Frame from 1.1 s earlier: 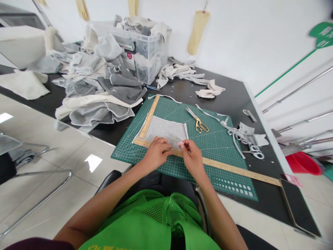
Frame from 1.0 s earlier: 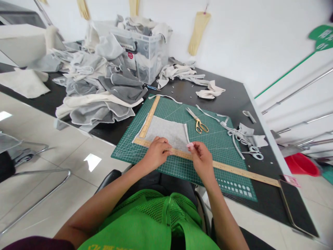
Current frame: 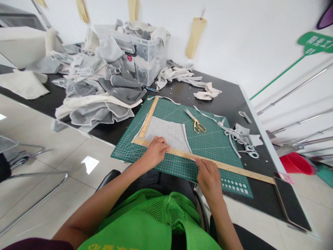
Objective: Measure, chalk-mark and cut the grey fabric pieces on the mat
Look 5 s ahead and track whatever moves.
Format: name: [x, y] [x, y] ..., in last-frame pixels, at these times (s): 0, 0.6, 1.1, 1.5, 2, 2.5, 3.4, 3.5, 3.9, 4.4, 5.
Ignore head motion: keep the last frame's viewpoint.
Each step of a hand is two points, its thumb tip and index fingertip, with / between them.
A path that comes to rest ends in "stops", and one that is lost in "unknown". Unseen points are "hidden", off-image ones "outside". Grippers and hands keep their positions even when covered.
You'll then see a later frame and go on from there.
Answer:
pink tailor's chalk: [193, 160] [190, 160] [172, 154] [163, 152] [168, 153] [164, 155] stops
L-shaped wooden ruler: [197, 158] [196, 158] [190, 157] stops
left hand: [168, 148]/[171, 152] [162, 148]/[170, 151] [161, 149]/[172, 150] [163, 149]/[168, 153] [162, 148]/[169, 150] [163, 140]/[167, 142] [158, 134]/[148, 132] [158, 135]/[149, 132] [163, 140]/[156, 126] [168, 128]/[155, 118] [160, 126]/[152, 122]
right hand: [202, 167]/[194, 159] [197, 166]/[191, 162] [178, 159]/[171, 156] [169, 158]/[162, 154] [171, 156]/[169, 153] [171, 156]/[164, 155] [171, 155]/[166, 156] [171, 155]/[166, 156] [171, 155]/[166, 156] stops

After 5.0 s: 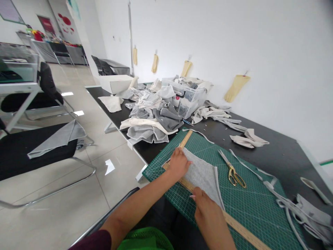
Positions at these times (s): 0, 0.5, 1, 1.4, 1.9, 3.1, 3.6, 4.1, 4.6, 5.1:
left hand: [192, 161]/[184, 153] [187, 158]/[184, 157] [181, 158]/[175, 155] [180, 160]/[173, 157] [180, 160]/[173, 158] [182, 160]/[171, 157] [181, 160]/[170, 156] [183, 162]/[186, 152] [182, 153]/[185, 153] [181, 157]/[186, 148]

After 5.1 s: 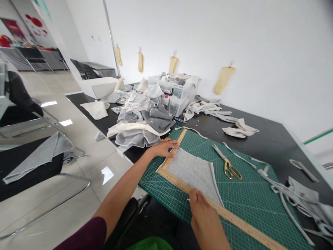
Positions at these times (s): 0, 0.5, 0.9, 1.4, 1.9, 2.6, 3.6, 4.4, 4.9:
pink tailor's chalk: [188, 200] [188, 200] [189, 199] hidden hidden [187, 202] [187, 202] [171, 157] [169, 153]
left hand: [175, 158]/[179, 148] [174, 158]/[179, 146] [178, 160]/[180, 149] [189, 215]/[191, 198] [189, 201]/[190, 202] [186, 204]/[187, 201] [183, 206]/[183, 201] [170, 160]/[172, 160] [167, 157]/[167, 159]
right hand: [198, 199]/[191, 197] [198, 203]/[188, 197] [198, 205]/[188, 198] [199, 206]/[188, 198] [199, 204]/[189, 200] [177, 155]/[175, 154] [169, 159]/[173, 149] [171, 159]/[173, 149] [169, 158]/[173, 149]

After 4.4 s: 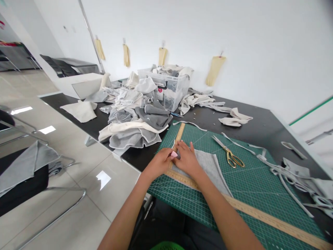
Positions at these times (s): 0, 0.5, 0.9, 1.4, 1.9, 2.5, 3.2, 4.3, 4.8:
pink tailor's chalk: [174, 154] [172, 150] [171, 150] [170, 149] [171, 149] [171, 149] [173, 151] [168, 147] [169, 147]
left hand: [174, 157]/[176, 157] [170, 154]/[170, 156] [169, 154]/[170, 155] [168, 153]/[169, 154] [168, 153]/[169, 154] [168, 154]/[170, 153] [170, 155]/[172, 154] [168, 151]/[168, 154] [168, 151]/[168, 154]

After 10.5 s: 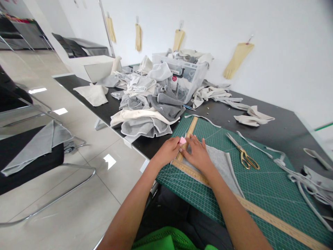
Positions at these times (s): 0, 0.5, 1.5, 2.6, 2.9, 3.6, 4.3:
left hand: [181, 144]/[180, 148] [181, 144]/[181, 147] [180, 146]/[182, 148] [184, 144]/[187, 146] [182, 146]/[182, 148] [188, 145]/[187, 144] [186, 135]/[185, 133]
right hand: [182, 149]/[186, 138] [182, 149]/[186, 138] [182, 149]/[185, 138] [183, 149]/[187, 145] stops

